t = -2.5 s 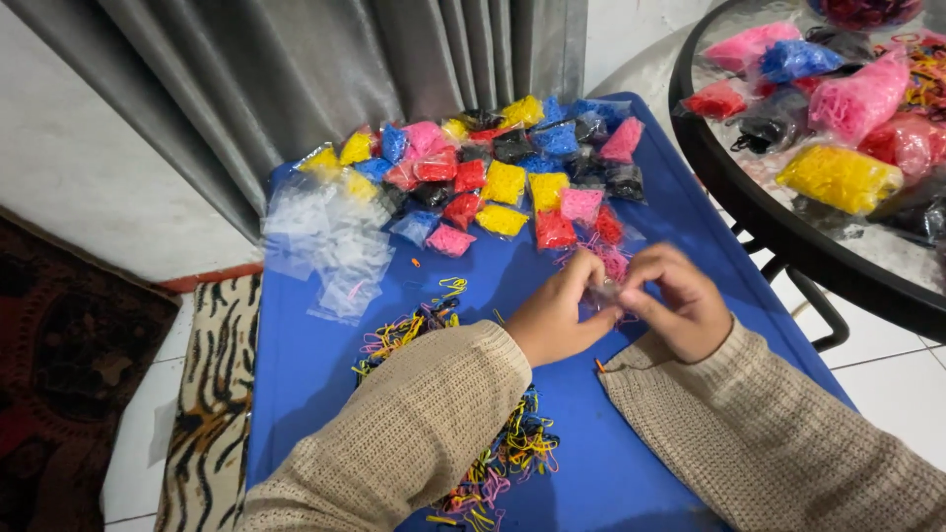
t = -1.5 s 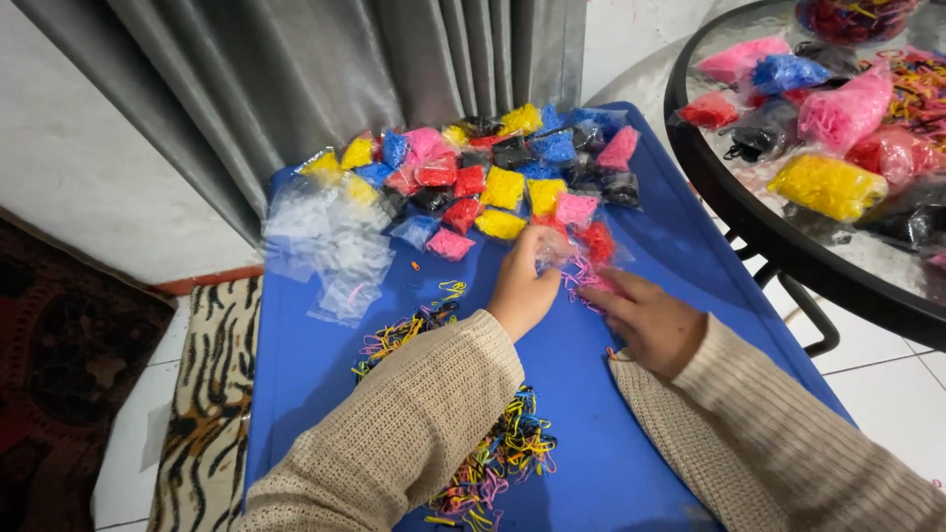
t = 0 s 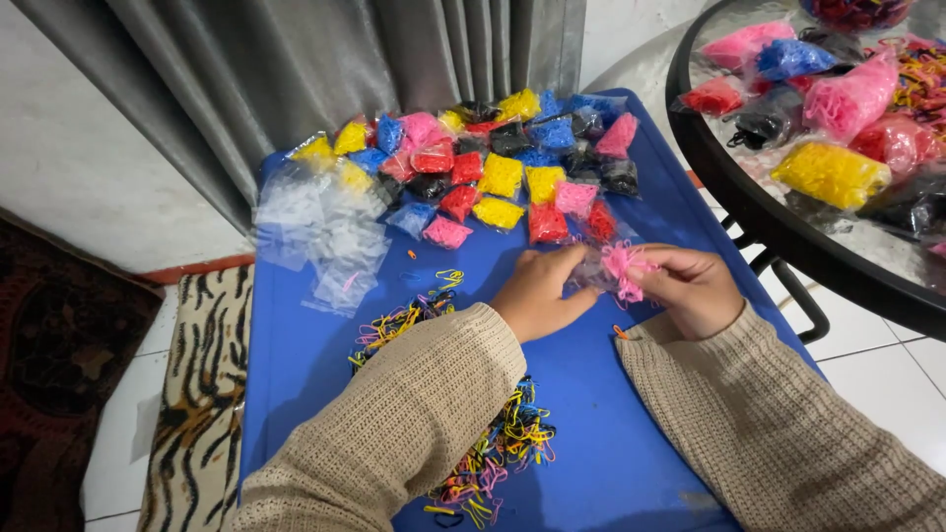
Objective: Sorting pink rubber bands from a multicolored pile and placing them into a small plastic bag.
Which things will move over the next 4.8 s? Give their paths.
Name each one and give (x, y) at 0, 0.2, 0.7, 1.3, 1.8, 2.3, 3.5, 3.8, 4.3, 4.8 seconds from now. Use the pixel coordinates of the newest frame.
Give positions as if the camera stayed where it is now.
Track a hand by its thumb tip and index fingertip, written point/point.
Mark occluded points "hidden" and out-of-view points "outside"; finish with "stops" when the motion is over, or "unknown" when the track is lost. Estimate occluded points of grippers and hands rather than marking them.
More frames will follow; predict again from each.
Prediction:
small clear plastic bag: (591, 270) (588, 279) (596, 271) (594, 261) (600, 269) (614, 265) (601, 331) (579, 335) (579, 400) (563, 393)
bunch of loose pink rubber bands: (625, 270) (616, 282) (624, 279) (645, 269) (619, 305) (623, 281) stops
left hand: (597, 294)/(597, 262) (592, 299)/(605, 271) (597, 291)/(592, 269) (583, 265)/(590, 231) (595, 277)/(597, 241) (591, 266)/(588, 253) (611, 305)/(588, 297) (596, 285)/(566, 293) (604, 376)/(584, 373) (587, 367)/(573, 360)
right hand: (624, 272)/(627, 256) (610, 293)/(614, 276) (624, 284)/(615, 275) (632, 272)/(627, 251) (603, 292)/(604, 268) (642, 261)/(640, 269) (613, 302)/(603, 297) (657, 320)/(649, 309) (652, 301)/(637, 302) (680, 354)/(659, 346)

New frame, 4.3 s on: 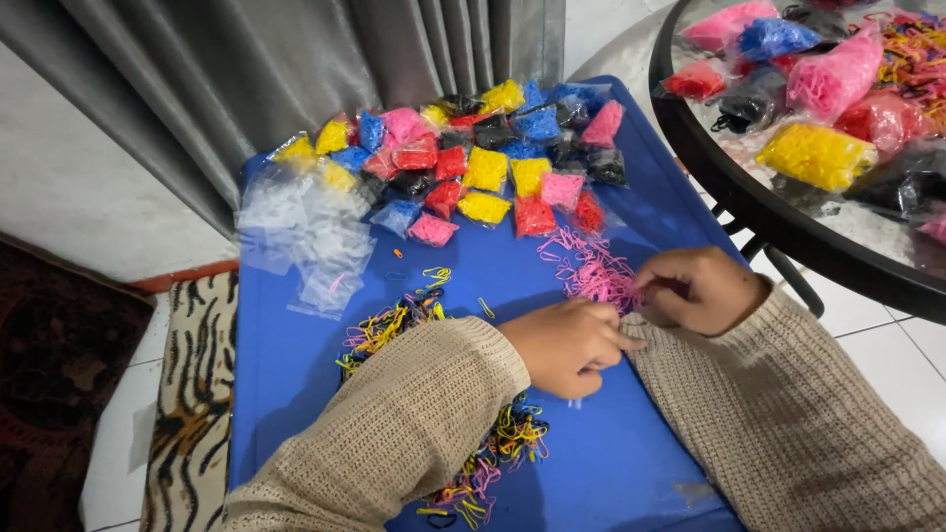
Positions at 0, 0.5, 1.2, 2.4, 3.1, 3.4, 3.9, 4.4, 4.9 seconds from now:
small clear plastic bag: (573, 396) (557, 390) hidden hidden (557, 307) (559, 244) (554, 221) (546, 220) (555, 236)
left hand: (598, 371)/(578, 369) (581, 362)/(567, 356) (594, 387)/(602, 382) (610, 398)/(588, 398) (562, 254)/(552, 267) (535, 215)/(525, 237) (523, 209)/(525, 222) (522, 207)/(529, 209) (538, 215)/(531, 221)
right hand: (645, 293)/(630, 294) (675, 345)/(654, 338) (667, 331)/(658, 326) (646, 282)/(639, 263) (623, 329)/(622, 319) (630, 300)/(630, 293) (640, 285)/(640, 262) (548, 385)/(521, 349) (611, 321)/(626, 255)

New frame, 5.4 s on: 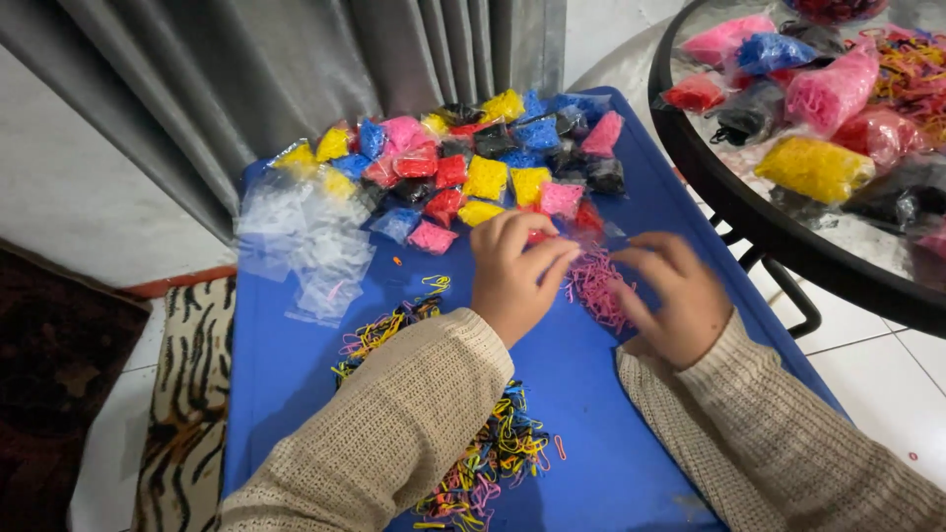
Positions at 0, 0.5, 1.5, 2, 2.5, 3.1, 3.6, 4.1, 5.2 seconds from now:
small clear plastic bag: (573, 241) (595, 370) (597, 321) (572, 268) (562, 266) (583, 281) (588, 291) (583, 286) (533, 246)
bunch of loose pink rubber bands: (597, 287) (597, 287) (597, 287) (597, 287) (592, 274) (616, 286) (605, 287) (591, 288) (591, 288)
left hand: (575, 250)/(571, 249) (614, 321)/(574, 315) (613, 354)/(627, 241) (574, 290)/(579, 251) (560, 283)/(565, 259) (570, 292)/(581, 268) (583, 301)/(588, 283) (583, 300)/(591, 270) (554, 250)/(544, 232)
right hand: (615, 288)/(609, 254) (616, 333)/(622, 328) (604, 335)/(597, 330) (624, 286)/(629, 258) (600, 302)/(591, 294) (605, 290)/(606, 273) (600, 290)/(616, 277) (639, 287)/(612, 283) (584, 345)/(604, 275)

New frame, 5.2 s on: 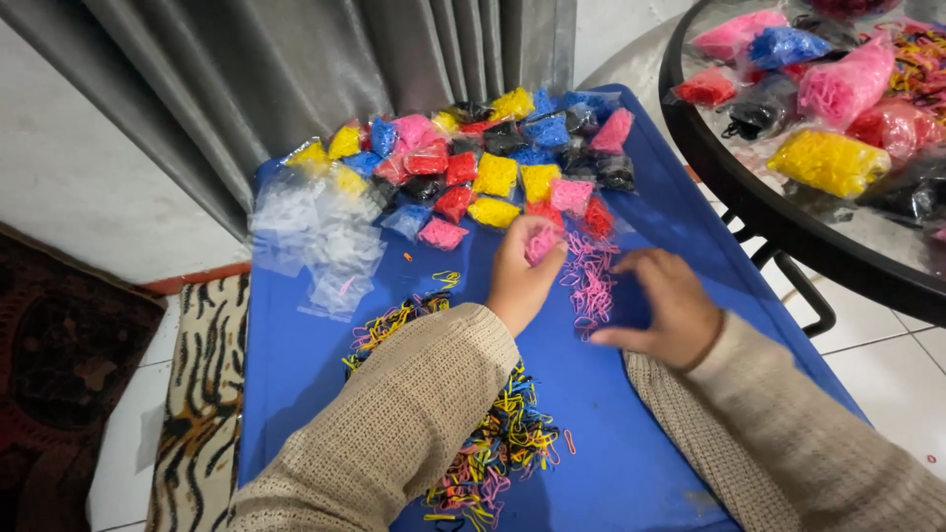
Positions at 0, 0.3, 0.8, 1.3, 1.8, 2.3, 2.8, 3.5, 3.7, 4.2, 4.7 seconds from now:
small clear plastic bag: (542, 244) (541, 241) (544, 242) (534, 245) (539, 244) (532, 238) (540, 240) (552, 245) (560, 250) (563, 260) (536, 252)
left hand: (564, 247)/(554, 230) (561, 243)/(550, 232) (567, 241)/(557, 235) (551, 230)/(539, 220) (561, 237)/(553, 229) (550, 235)/(540, 229) (560, 241)/(547, 236) (571, 249)/(561, 243) (581, 254)/(574, 248) (585, 259)/(579, 254) (558, 232)/(550, 232)
right hand: (594, 343)/(614, 273) (568, 307)/(596, 239) (556, 292)/(567, 227) (582, 290)/(573, 267) (581, 288)/(585, 237) (576, 312)/(562, 266) (598, 261)/(585, 241) (600, 250)/(590, 233) (601, 247)/(597, 236) (611, 241)/(619, 235) (627, 273)/(629, 256)

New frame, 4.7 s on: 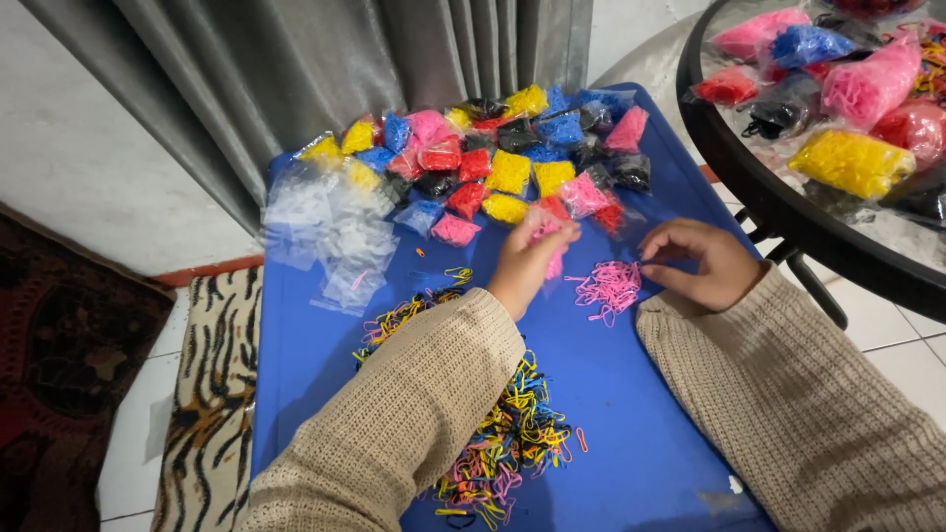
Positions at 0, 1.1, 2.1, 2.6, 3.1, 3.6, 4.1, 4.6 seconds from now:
small clear plastic bag: (551, 248) (542, 228) (585, 262) (598, 278) (601, 277) (602, 280) (601, 270) (600, 278)
bunch of loose pink rubber bands: (609, 288) (581, 294) (636, 260) (612, 278) (607, 277) (607, 279) (607, 270) (600, 280)
left hand: (574, 228)/(566, 228) (569, 228)/(555, 216) (586, 275)/(591, 244) (595, 292)/(602, 263) (602, 289)/(603, 267) (605, 291)/(607, 273) (605, 284)/(606, 255) (608, 283)/(617, 257)
right hand: (642, 271)/(645, 254) (612, 314)/(566, 303) (632, 264)/(632, 245) (608, 279)/(605, 269) (609, 278)/(605, 271) (607, 279)/(615, 269) (649, 254)/(637, 250) (627, 296)/(602, 279)

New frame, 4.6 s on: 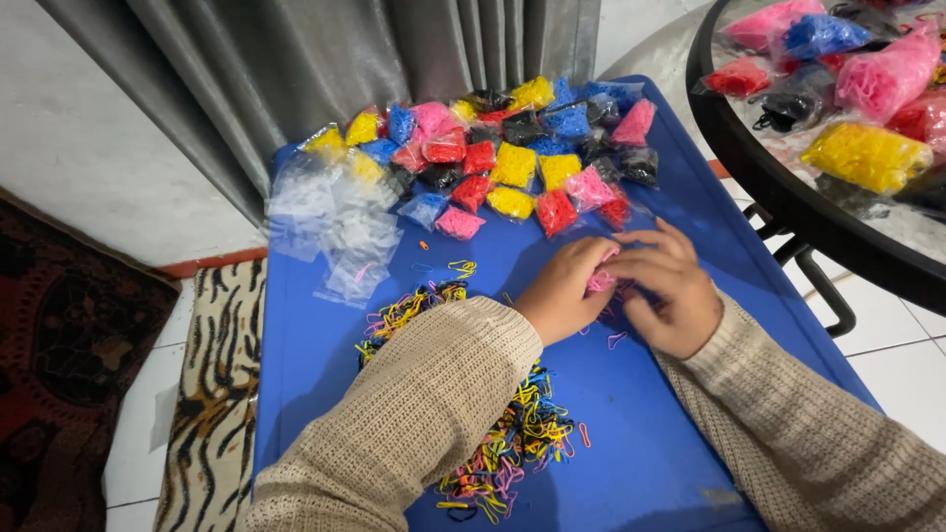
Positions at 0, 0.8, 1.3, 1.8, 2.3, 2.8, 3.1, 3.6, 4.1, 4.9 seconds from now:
small clear plastic bag: (602, 275) (602, 273) (577, 246) (558, 226) (550, 222) (569, 238) (606, 264) (606, 276) (600, 256) (576, 238)
bunch of loose pink rubber bands: (602, 276) (602, 273) (577, 246) (558, 226) (550, 222) (569, 238) (604, 265) (605, 277) (600, 256) (576, 238)
left hand: (610, 280)/(620, 254) (614, 282)/(622, 245) (597, 258)/(591, 230) (573, 218)/(565, 207) (568, 210)/(561, 202) (589, 257)/(581, 212) (597, 282)/(617, 238) (605, 285)/(625, 243) (610, 269)/(611, 238) (599, 248)/(589, 227)
right hand: (629, 293)/(604, 276) (629, 273)/(612, 258) (599, 309)/(613, 259) (611, 332)/(579, 318) (627, 338)/(596, 337) (600, 303)/(595, 300) (654, 254)/(659, 245) (630, 280)/(623, 276) (663, 260)/(655, 246) (608, 295)/(597, 278)

